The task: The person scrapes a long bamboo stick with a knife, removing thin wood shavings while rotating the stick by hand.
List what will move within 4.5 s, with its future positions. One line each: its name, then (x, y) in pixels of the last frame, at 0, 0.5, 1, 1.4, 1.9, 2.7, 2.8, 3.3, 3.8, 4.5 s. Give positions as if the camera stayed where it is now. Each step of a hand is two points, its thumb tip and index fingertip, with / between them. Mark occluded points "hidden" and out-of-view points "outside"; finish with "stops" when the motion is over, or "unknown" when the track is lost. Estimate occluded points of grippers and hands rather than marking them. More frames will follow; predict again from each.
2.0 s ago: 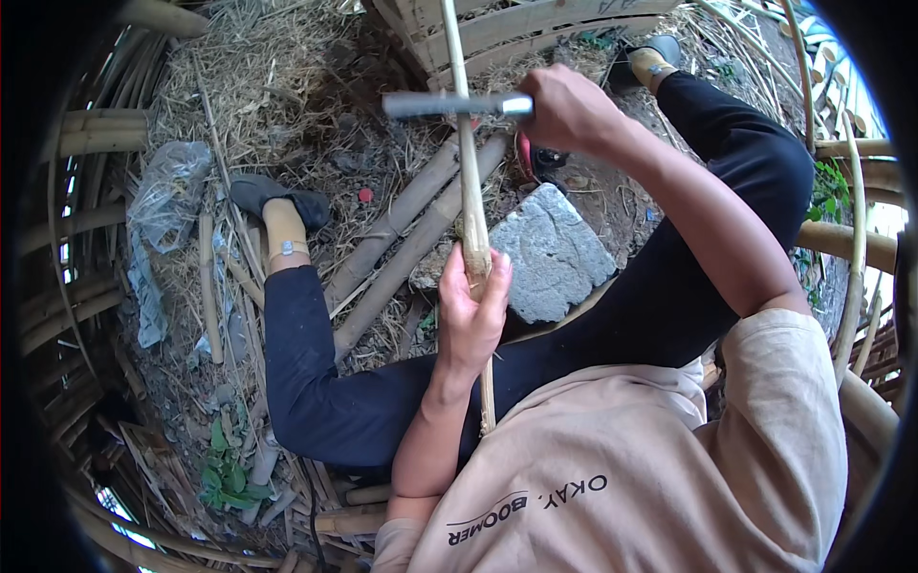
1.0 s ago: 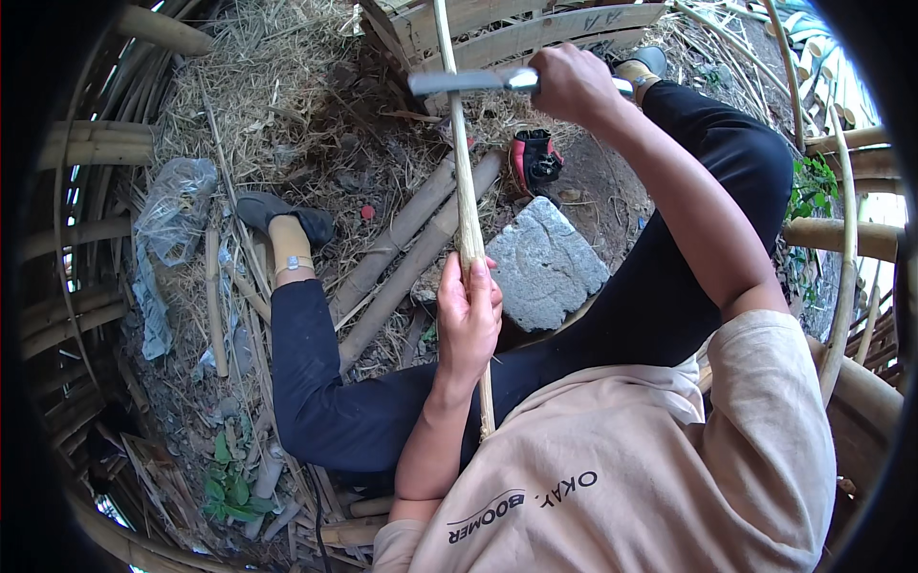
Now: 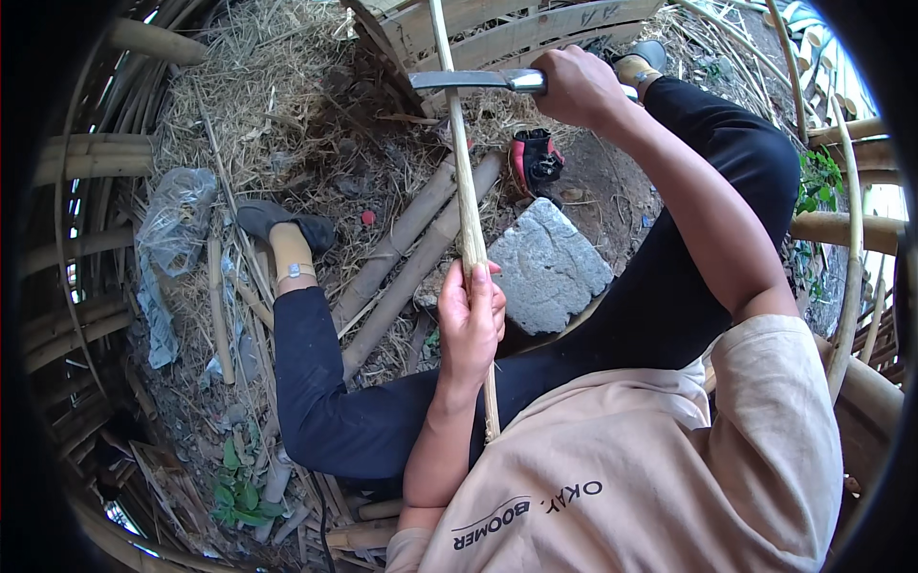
long pale bamboo stick: (468, 208) (470, 220) (472, 221) (471, 220) (452, 228) (445, 235) (450, 236) (454, 236) (452, 250) (452, 248)
broad steel knife: (516, 80) (505, 83) (505, 86) (490, 112) (487, 162) (491, 197) (517, 104) (484, 225) (488, 206) (489, 215)
left hand: (480, 265)/(497, 274) (480, 268)/(499, 280) (476, 269)/(499, 285) (478, 269)/(499, 281) (470, 263)/(479, 272) (462, 271)/(462, 280) (467, 274)/(465, 287) (471, 279)/(463, 268) (467, 287)/(451, 278) (469, 263)/(478, 271)
right hand: (544, 90)/(540, 80) (538, 97)/(535, 90) (543, 95)/(542, 92) (533, 118)/(529, 112) (525, 167)/(527, 163) (521, 183)/(525, 178) (543, 114)/(545, 110) (519, 228)/(527, 214) (525, 193)/(531, 188) (521, 218)/(524, 205)

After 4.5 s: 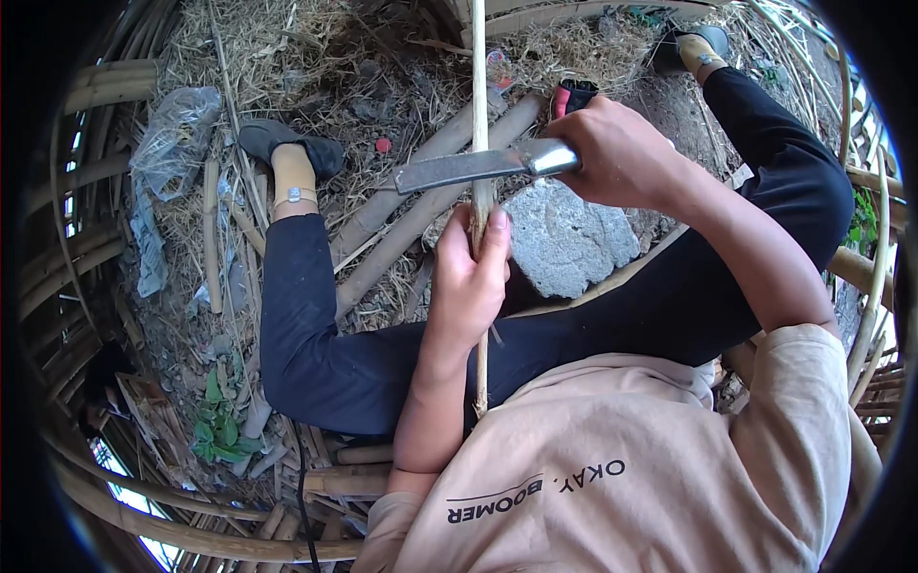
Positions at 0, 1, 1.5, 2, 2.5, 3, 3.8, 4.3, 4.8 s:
long pale bamboo stick: (482, 189) (486, 180) (486, 180) (485, 191) (499, 193) (494, 191) (493, 190) (494, 189) (500, 179)
broad steel knife: (528, 159) (533, 119) (596, 34) (535, 143) (624, 26) (530, 148) (608, 28) (538, 137) (627, 5)
left hand: (500, 209)/(507, 220) (502, 203)/(500, 226) (502, 209)/(502, 233) (503, 218)/(491, 231) (516, 221)/(505, 229) stops
right hand: (564, 169)/(570, 155) (573, 111)/(573, 100) (613, 54)/(603, 40) (579, 145)/(581, 135) (605, 41)/(634, 43) (566, 155)/(576, 146) (602, 37)/(619, 41) (582, 132)/(581, 124) (644, 35)/(634, 22)

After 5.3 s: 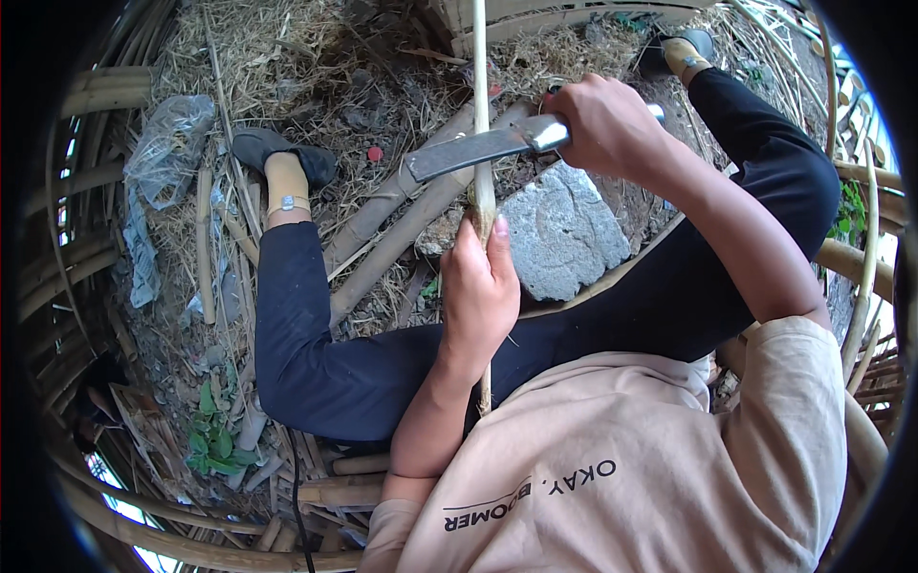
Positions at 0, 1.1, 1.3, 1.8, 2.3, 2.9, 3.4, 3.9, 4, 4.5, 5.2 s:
long pale bamboo stick: (483, 188) (488, 190) (484, 184) (507, 188) (502, 185) (491, 185) (487, 178) (496, 175) (498, 173) (495, 188) (491, 185)
broad steel knife: (525, 136) (527, 127) (528, 105) (544, 114) (535, 125) (530, 139) (528, 116) (591, 15) (593, 37) (536, 137) (536, 130)
left hand: (503, 217)/(496, 236) (506, 223)/(498, 242) (504, 221)/(494, 245) (523, 226)/(515, 241) (517, 224)/(517, 243) (506, 219)/(505, 244) (503, 214)/(502, 234) (513, 219)/(510, 243) (514, 216)/(511, 240) (512, 224)/(507, 244) (506, 219)/(508, 244)
right hand: (569, 133)/(564, 125) (569, 122)/(567, 113) (572, 94)/(570, 88) (585, 114)/(575, 104) (576, 127)/(574, 116) (565, 134)/(577, 128) (568, 108)/(573, 100) (620, 40)/(615, 34) (612, 57)/(606, 49) (576, 132)/(569, 121) (579, 136)/(571, 124)

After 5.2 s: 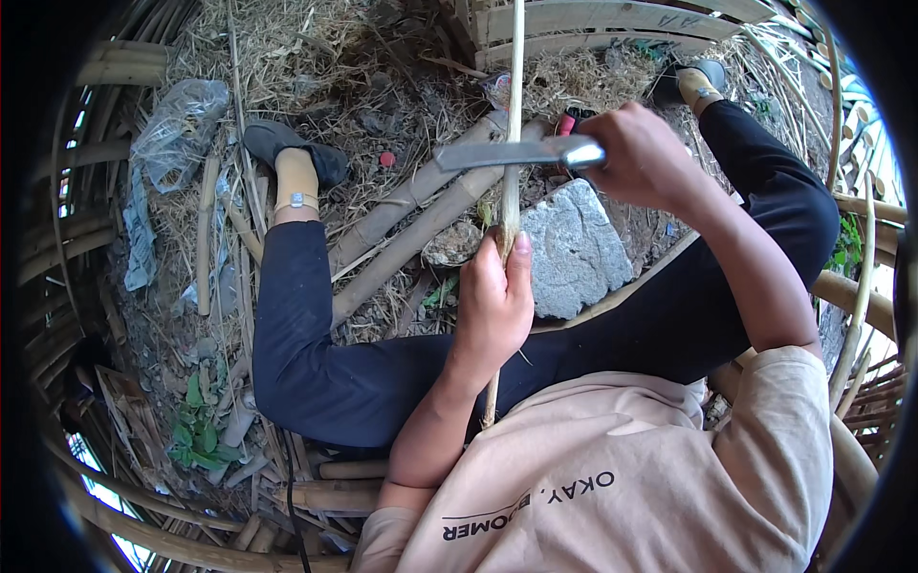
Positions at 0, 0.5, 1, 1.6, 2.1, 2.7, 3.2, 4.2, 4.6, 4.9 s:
broad steel knife: (556, 150) (638, 34) (547, 191) (548, 176) (561, 156) (552, 141) (576, 114) (593, 105) (561, 141) (632, 40)
right hand: (597, 159)/(590, 147) (638, 54)/(656, 62) (576, 208)/(588, 194) (595, 157)/(593, 155) (594, 164)/(588, 157) (591, 137)/(591, 130) (603, 129)/(593, 119) (609, 115)/(598, 108) (598, 140)/(593, 127) (629, 62)/(639, 63)

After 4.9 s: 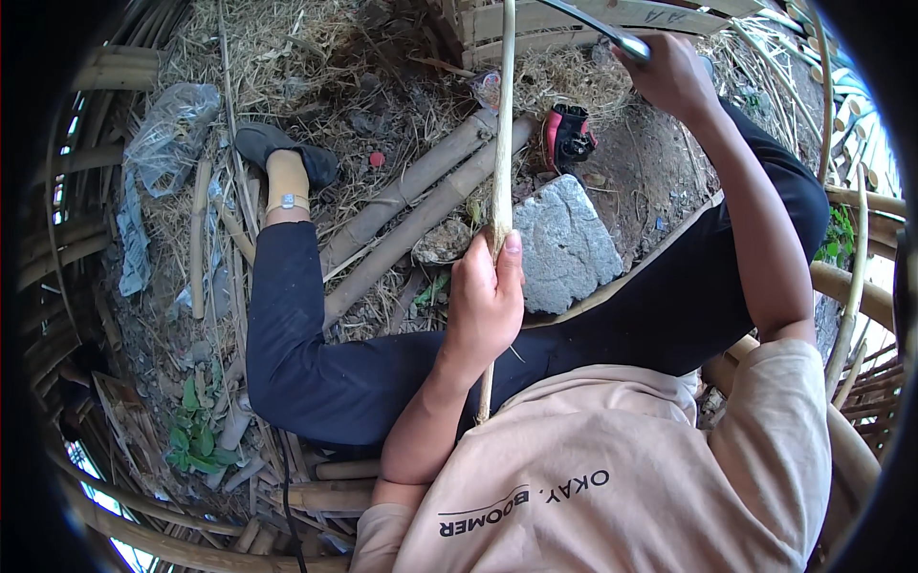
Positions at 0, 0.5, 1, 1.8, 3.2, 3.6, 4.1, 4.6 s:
broad steel knife: (620, 37) (540, 144) (614, 57) (541, 150) (542, 165) (591, 60) (544, 140) (546, 118)
left hand: (515, 236)/(516, 255) (510, 231)/(509, 254) (511, 231)/(509, 256) (505, 229)/(505, 248) (506, 240)/(489, 242) (505, 242)/(490, 249) (508, 234)/(497, 250) (502, 231)/(489, 245)
right hand: (617, 59)/(628, 60) (576, 154)/(570, 141) (609, 74)/(618, 76) (580, 160)/(574, 146) (587, 165)/(584, 155) (620, 82)/(616, 72) (583, 148)/(574, 135) (585, 118)/(576, 103)

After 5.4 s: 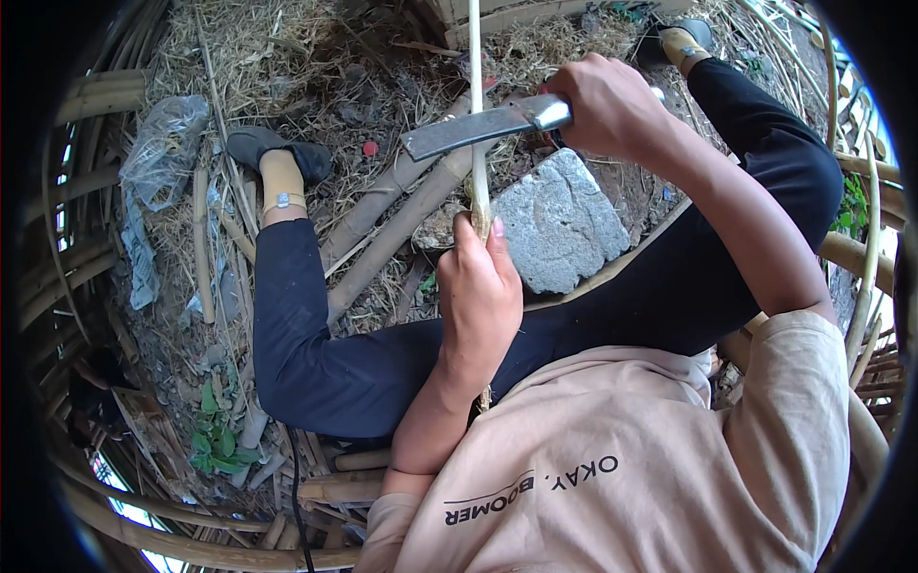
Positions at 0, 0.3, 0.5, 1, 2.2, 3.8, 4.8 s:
broad steel knife: (525, 115) (568, 18) (572, 40) (525, 130) (523, 152) (522, 165) (529, 105)
left hand: (497, 218)/(485, 228) (502, 222)/(485, 231) (504, 221)/(489, 225) (500, 222)/(487, 230) (499, 205)/(501, 224) (499, 201)/(504, 230) (486, 198)/(493, 234)
right hand: (568, 117)/(561, 104) (605, 46)/(589, 26) (590, 58)/(584, 48) (569, 123)/(569, 114) (567, 156)/(568, 140) (567, 155)/(566, 146) (567, 114)/(558, 103)

